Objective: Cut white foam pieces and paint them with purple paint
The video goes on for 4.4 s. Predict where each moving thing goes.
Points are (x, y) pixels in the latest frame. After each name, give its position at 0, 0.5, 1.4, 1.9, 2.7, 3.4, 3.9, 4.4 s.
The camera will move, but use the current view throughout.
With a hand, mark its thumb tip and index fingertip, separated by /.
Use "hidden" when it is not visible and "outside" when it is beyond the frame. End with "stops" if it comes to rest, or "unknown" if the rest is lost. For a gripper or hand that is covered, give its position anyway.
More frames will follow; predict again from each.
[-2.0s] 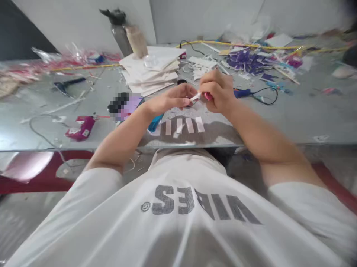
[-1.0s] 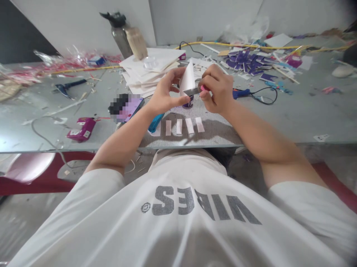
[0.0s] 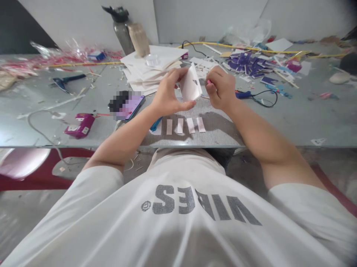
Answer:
white foam sheet: (191, 85) (193, 87) (193, 90) (193, 92) (193, 94) (195, 97) (195, 100) (194, 94)
pink utility knife: (206, 82) (208, 80) (212, 76) (219, 63) (210, 75) (204, 82) (206, 84) (218, 65)
left hand: (195, 105)/(191, 74) (195, 108)/(193, 78) (194, 109)/(196, 80) (192, 109)/(195, 78) (192, 110)/(193, 80) (196, 115)/(194, 86) (196, 118)/(196, 89) (195, 113)/(196, 80)
right hand: (207, 85)/(199, 87) (208, 81)/(204, 87) (209, 78)/(214, 83) (205, 75)/(204, 79) unknown

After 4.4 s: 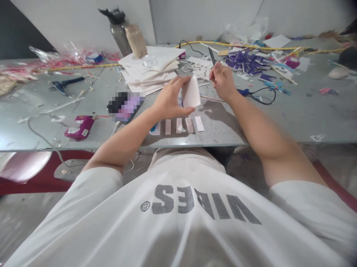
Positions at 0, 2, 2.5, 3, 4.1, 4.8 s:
white foam sheet: (191, 93) (186, 81) (195, 86) (182, 73) (185, 70) (184, 70)
pink utility knife: (215, 64) (202, 77) (211, 78) hidden (201, 81) (202, 81)
left hand: (193, 112)/(194, 79) (187, 88)/(180, 85) (195, 102)/(188, 82) (178, 79)/(174, 76) (186, 80)/(179, 62) (186, 79)/(178, 63)
right hand: (214, 62)/(210, 81) (204, 75)/(201, 87) (200, 83)/(199, 83) unknown

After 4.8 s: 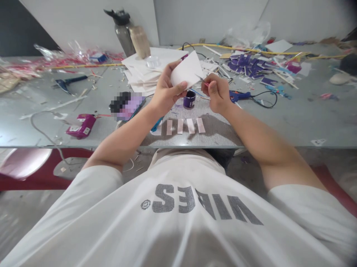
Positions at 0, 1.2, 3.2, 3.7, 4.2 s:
white foam sheet: (187, 71) (193, 80) (201, 91) (199, 87) (202, 92)
pink utility knife: (205, 83) (203, 96) hidden hidden (200, 102)
left hand: (189, 80)/(181, 65) (197, 93)/(189, 74) (204, 107)/(198, 78) (201, 107)/(195, 75) (202, 108)/(196, 80)
right hand: (210, 82)/(201, 92) (208, 96)/(196, 102) unknown

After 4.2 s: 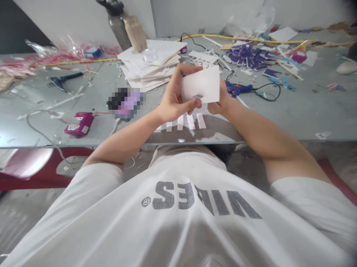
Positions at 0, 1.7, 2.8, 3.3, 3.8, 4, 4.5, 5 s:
white foam sheet: (201, 85) (190, 75) (185, 77) (184, 77) (183, 71) (184, 69) (180, 62) (178, 61)
pink utility knife: (199, 96) hidden (200, 89) (203, 86) (202, 78) (204, 76) (203, 71) (202, 74)
left hand: (202, 103)/(195, 73) (185, 74)/(180, 62) (183, 73)/(182, 63) (180, 71)/(180, 63) (178, 67)/(177, 59) (177, 63)/(176, 56) (167, 57)/(168, 50) (184, 68)/(166, 37)

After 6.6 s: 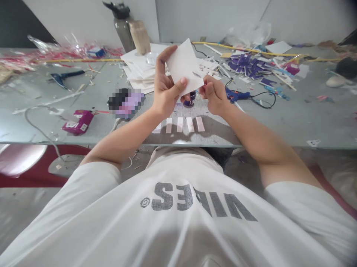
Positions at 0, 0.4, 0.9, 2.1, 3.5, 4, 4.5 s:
white foam sheet: (185, 67) (187, 71) (193, 78) (194, 88) (197, 85) (183, 65) (185, 67)
pink utility knife: (203, 79) (201, 84) (198, 84) (192, 84) (193, 82) (212, 80) (204, 83)
left hand: (191, 77)/(177, 41) (193, 80)/(175, 45) (197, 86)/(182, 56) (187, 67)/(182, 82) (180, 66)/(184, 80) (170, 59)/(171, 70) (172, 63)/(171, 74)
right hand: (207, 83)/(202, 94) (208, 84)/(202, 95) (204, 85)/(194, 96) (197, 88)/(199, 99) (197, 85)/(198, 98) (216, 75)/(206, 91) (211, 78)/(204, 94)

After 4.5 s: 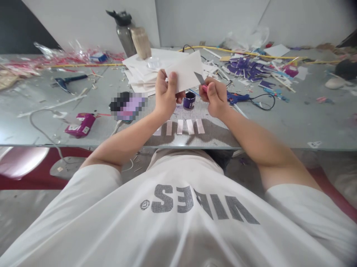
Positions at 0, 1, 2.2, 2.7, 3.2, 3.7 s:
left hand: (172, 68)/(171, 78) (170, 69)/(171, 78) (163, 67)/(169, 75) (169, 69)/(171, 74) (168, 64)/(173, 76) (178, 68)/(178, 77)
right hand: (210, 82)/(203, 97) (209, 81)/(204, 96) (205, 82)/(198, 95) (206, 89)/(197, 95) (208, 84)/(199, 95) (204, 89)/(200, 99)

